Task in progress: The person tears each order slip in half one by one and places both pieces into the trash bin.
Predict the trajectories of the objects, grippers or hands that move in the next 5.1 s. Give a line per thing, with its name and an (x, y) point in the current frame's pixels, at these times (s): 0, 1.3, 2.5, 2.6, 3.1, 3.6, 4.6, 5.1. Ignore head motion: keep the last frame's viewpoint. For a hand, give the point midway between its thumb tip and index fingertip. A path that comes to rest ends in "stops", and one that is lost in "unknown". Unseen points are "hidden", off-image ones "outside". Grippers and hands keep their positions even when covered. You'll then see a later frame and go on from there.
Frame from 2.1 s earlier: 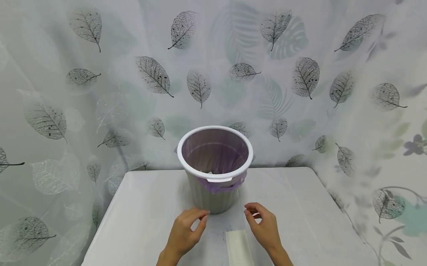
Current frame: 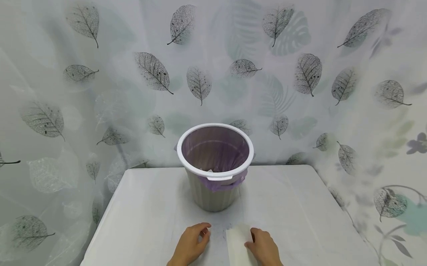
white paper order slip: (239, 246) (227, 235) (226, 227) (227, 229) (228, 237) (228, 243) stops
left hand: (212, 231) (222, 232) (220, 222) (220, 221) (226, 225) (228, 231) (229, 230) (228, 228)
right hand: (250, 244) (238, 230) (237, 221) (237, 222) (232, 229) (230, 232) (231, 230) (232, 227)

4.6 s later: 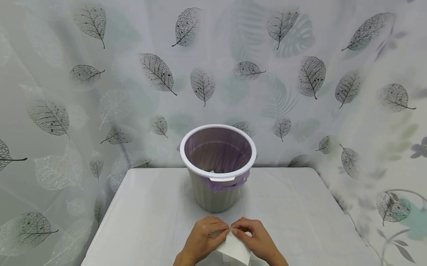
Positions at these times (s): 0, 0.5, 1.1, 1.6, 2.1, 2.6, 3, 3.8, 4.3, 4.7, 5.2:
white paper order slip: (233, 246) (232, 243) (233, 239) (234, 239) (235, 237) (236, 236) (237, 237) (239, 236) (240, 237) (242, 235) (244, 219)
left hand: (231, 231) (230, 229) (228, 226) (228, 225) (227, 225) (226, 224) (225, 223) (223, 222) (220, 218) (213, 212) (204, 198)
right hand: (233, 231) (234, 228) (235, 224) (236, 223) (236, 223) (236, 222) (237, 222) (238, 222) (239, 221) (241, 218) (245, 202)

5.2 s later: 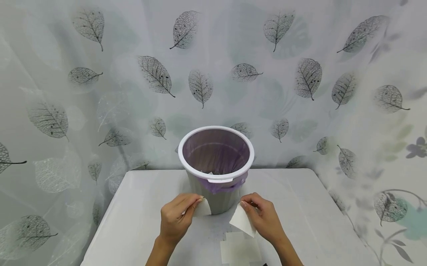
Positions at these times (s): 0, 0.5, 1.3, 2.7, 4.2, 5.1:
white paper order slip: (242, 219) (238, 189) (228, 159) hidden hidden hidden
left hand: (202, 199) (199, 178) (204, 155) (205, 158) (208, 214) (213, 230)
right hand: (243, 203) (243, 175) (239, 149) (234, 154) (250, 204) (243, 229)

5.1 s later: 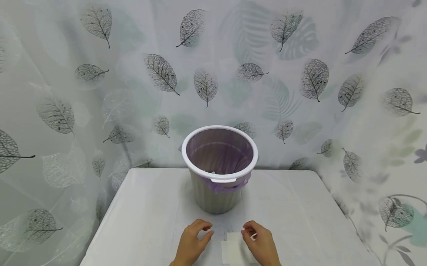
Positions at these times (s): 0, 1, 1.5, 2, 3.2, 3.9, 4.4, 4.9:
white paper order slip: (238, 252) (238, 252) (238, 252) (232, 248) (232, 245) (228, 239) (229, 240) (229, 243)
left hand: (215, 230) (221, 242) (224, 244) (225, 245) (226, 252) (222, 230) (225, 229) (229, 235)
right hand: (244, 230) (239, 244) (239, 245) (240, 244) (237, 245) (236, 229) (234, 230) (233, 233)

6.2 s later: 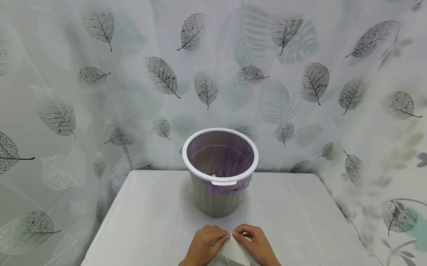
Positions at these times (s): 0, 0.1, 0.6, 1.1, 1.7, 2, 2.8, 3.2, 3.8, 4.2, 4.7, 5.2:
white paper order slip: (232, 249) (232, 247) (235, 244) (238, 244) (239, 242) (239, 242) (239, 241) (242, 238) (245, 236) (241, 229) (230, 210) (229, 188)
left hand: (231, 237) (230, 237) (228, 237) (228, 237) (228, 237) (228, 237) (227, 236) (224, 233) (218, 226) (217, 215) (220, 195) (221, 175)
right hand: (235, 234) (236, 233) (238, 231) (239, 230) (240, 229) (240, 230) (241, 229) (244, 228) (249, 224) (244, 215) (233, 196) (234, 175)

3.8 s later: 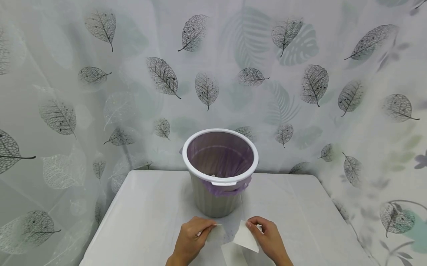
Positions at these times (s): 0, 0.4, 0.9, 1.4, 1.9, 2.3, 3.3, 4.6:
white paper order slip: (245, 236) (241, 229) (230, 210) (229, 188) (233, 164) (232, 160) hidden hidden
left hand: (218, 226) (217, 215) (220, 195) (221, 175) (211, 152) (210, 150) (209, 152) (203, 198)
right hand: (248, 224) (244, 215) (233, 196) (234, 175) (236, 153) (234, 149) (235, 152) (255, 194)

